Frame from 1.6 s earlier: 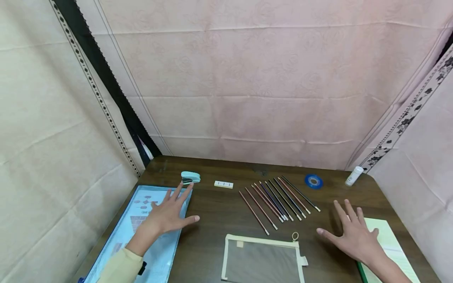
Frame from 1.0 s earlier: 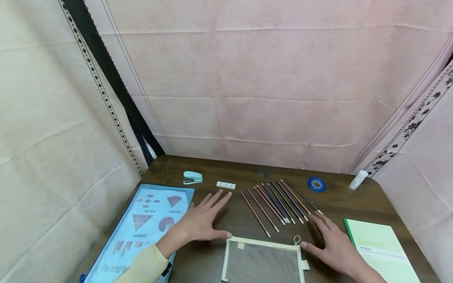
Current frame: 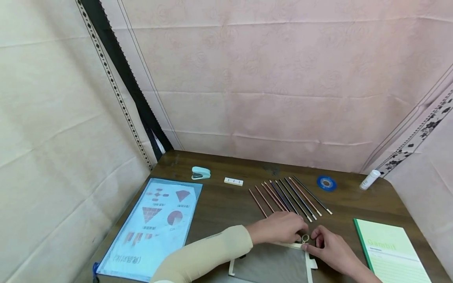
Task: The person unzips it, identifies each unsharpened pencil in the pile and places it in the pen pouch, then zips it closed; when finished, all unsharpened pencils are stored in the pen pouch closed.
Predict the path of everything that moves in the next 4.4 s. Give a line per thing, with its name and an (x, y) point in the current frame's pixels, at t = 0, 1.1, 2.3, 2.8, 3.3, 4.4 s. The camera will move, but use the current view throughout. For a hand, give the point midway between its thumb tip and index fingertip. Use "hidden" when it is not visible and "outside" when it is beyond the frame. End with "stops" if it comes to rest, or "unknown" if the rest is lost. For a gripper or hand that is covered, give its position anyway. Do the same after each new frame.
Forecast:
mesh zipper pen pouch: (273, 264) (276, 262) (266, 247) (265, 249) (266, 247) (268, 244)
left hand: (301, 238) (309, 241) (292, 232) (284, 231) (273, 230) (245, 219)
right hand: (306, 242) (307, 245) (301, 230) (298, 231) (303, 232) (307, 233)

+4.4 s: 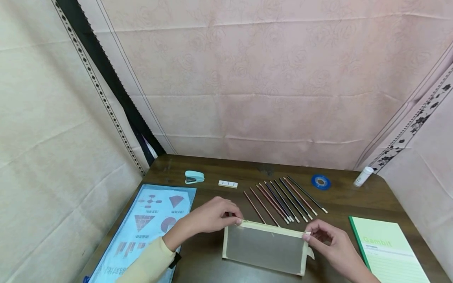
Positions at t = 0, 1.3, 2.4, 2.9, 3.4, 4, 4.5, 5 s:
mesh zipper pen pouch: (265, 248) (265, 244) (254, 237) (249, 235) (247, 236) (246, 235) (244, 238) (238, 239)
left hand: (241, 223) (220, 216) (221, 200) (217, 203) (235, 224) (238, 225) (233, 226) (232, 226)
right hand: (304, 234) (306, 234) (288, 249) (281, 248) (275, 251) (270, 254) (270, 254) (273, 229)

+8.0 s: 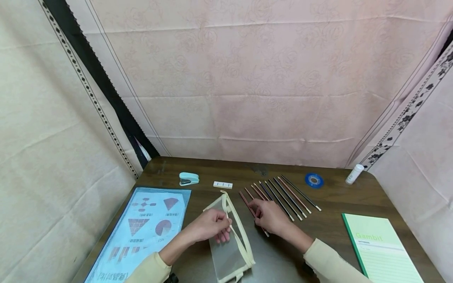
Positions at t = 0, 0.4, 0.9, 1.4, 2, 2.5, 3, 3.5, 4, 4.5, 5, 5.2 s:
red unsharpened pencil: (253, 214) (254, 209) (248, 207) (237, 210) (235, 215) (236, 219) (220, 250) stops
red unsharpened pencil: (250, 194) (250, 194) (250, 194) (250, 194) (250, 194) (250, 194) (250, 194) (250, 194) (250, 194) (250, 194) (264, 208) (265, 208)
right hand: (249, 213) (251, 207) (245, 206) (237, 216) (237, 224) (239, 225) (239, 220) (245, 212) (255, 206) (259, 206) stops

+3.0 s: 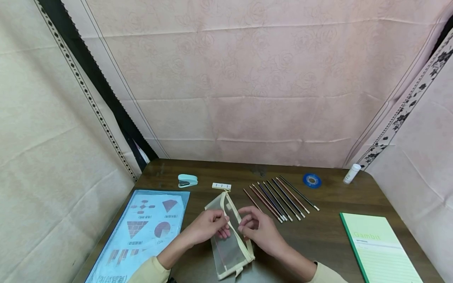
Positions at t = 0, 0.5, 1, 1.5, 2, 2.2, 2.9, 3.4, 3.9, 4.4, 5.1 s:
red unsharpened pencil: (260, 209) (260, 209) (260, 209) (260, 209) (259, 206) (260, 205) (259, 206) (257, 199) (248, 200) (242, 206) (237, 213)
right hand: (237, 220) (244, 212) (254, 206) (257, 206) (257, 207) (258, 208) (257, 207) (256, 200) (249, 201) (240, 214) (236, 223)

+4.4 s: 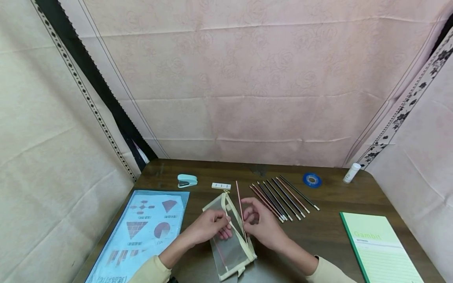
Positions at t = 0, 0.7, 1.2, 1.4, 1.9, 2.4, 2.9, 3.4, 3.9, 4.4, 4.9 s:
red unsharpened pencil: (241, 211) (236, 217) (236, 223) (233, 230) (227, 251) stops
right hand: (240, 214) (236, 223) (236, 224) (237, 224) (240, 217) (251, 210) (263, 201) (275, 194) (278, 194) stops

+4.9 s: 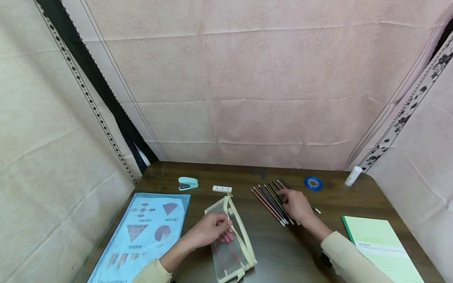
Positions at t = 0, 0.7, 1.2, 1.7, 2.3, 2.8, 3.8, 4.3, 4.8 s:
dark unsharpened pencil: (282, 198) (280, 196) (266, 199) (254, 210) (244, 221) (235, 226) hidden hidden hidden
right hand: (279, 199) (279, 193) (269, 192) (255, 203) (242, 223) (239, 229) (246, 220) (258, 210) (272, 198)

